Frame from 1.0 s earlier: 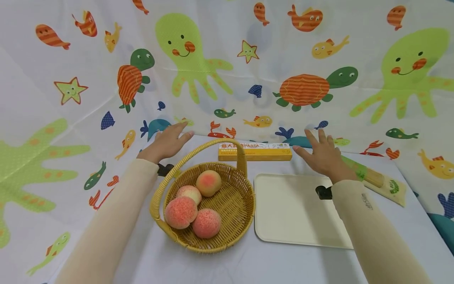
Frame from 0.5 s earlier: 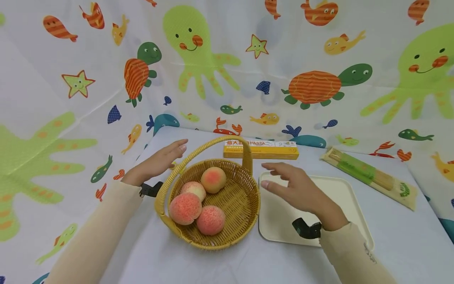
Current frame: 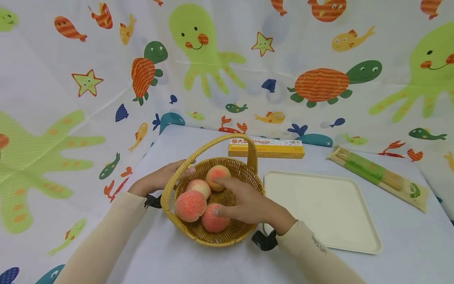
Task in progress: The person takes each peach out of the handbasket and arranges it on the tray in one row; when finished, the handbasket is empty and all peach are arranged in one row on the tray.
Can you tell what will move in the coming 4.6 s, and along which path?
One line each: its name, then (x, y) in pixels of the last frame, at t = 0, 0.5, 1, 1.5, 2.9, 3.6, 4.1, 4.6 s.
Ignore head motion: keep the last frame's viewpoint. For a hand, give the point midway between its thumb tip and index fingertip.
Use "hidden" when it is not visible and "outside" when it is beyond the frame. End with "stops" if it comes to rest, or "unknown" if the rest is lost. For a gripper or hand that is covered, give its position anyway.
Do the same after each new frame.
pink speckled peach: (191, 205) (190, 205) (189, 205) (189, 206) (265, 187) (287, 187) (283, 193) (278, 191)
left hand: (191, 169) (191, 180) stops
right hand: (208, 196) (184, 204) (181, 206) (181, 209) (261, 185) (283, 183) (278, 188) (277, 189)

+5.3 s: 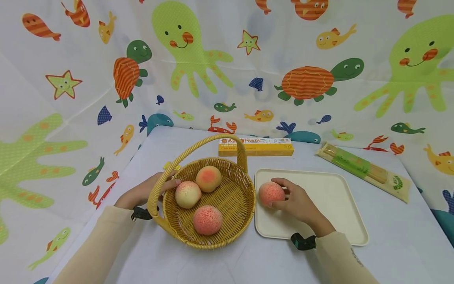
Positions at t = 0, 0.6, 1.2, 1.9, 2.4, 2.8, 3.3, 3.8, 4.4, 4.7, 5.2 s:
right hand: (267, 192) (266, 189) (266, 189) (265, 191) (263, 190) (262, 185) (243, 184) (205, 206) (195, 217) (195, 219) (196, 221)

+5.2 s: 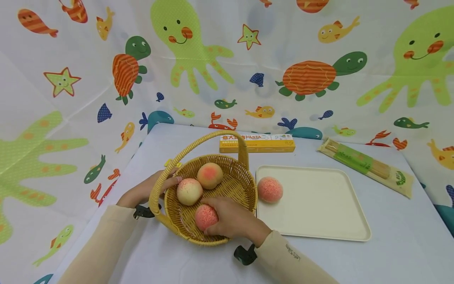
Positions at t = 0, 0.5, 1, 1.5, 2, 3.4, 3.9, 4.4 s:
pink speckled peach: (207, 217) (210, 215) (230, 205) (255, 197) (282, 193) (296, 188) stops
right hand: (198, 219) (200, 215) (219, 205) (245, 195) (275, 190) (289, 185) stops

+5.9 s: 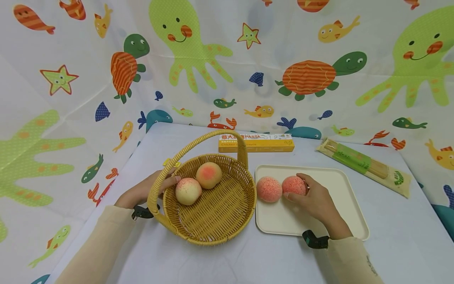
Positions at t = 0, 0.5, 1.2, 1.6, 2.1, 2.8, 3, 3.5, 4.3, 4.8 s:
yellow-orange peach with red blush: (209, 175) (209, 175) (209, 175) (209, 175) (209, 175) (208, 175) (207, 176) (207, 180) (214, 179) (231, 182)
right hand: (288, 185) (289, 186) (290, 186) (287, 179) (231, 182) (202, 169) (201, 170) (201, 177) (207, 178) (222, 180)

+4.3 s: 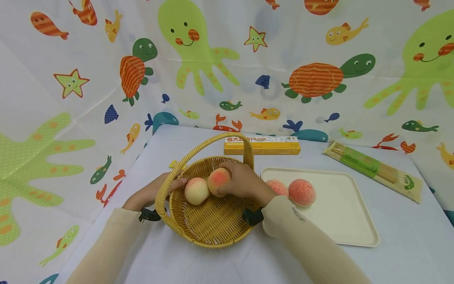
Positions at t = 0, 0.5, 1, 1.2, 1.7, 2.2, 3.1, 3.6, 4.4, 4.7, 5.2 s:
yellow-orange peach with red blush: (220, 181) (237, 184) (263, 186) (277, 186) (304, 184) (325, 182) (331, 187) (329, 190) stops
right hand: (213, 180) (228, 182) (255, 185) (270, 183) (297, 179) (318, 177) (327, 182) (324, 185) stops

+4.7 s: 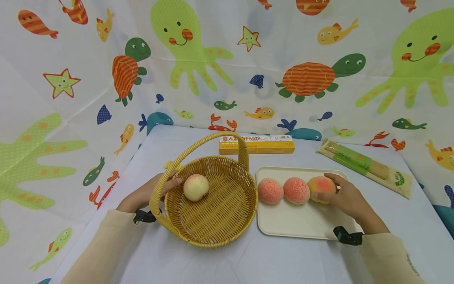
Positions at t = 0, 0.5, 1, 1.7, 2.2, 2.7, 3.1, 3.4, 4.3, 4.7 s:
right hand: (317, 185) (316, 185) (315, 184) (315, 184) (316, 182) (309, 171) (255, 171) (209, 174) (185, 186) (193, 185)

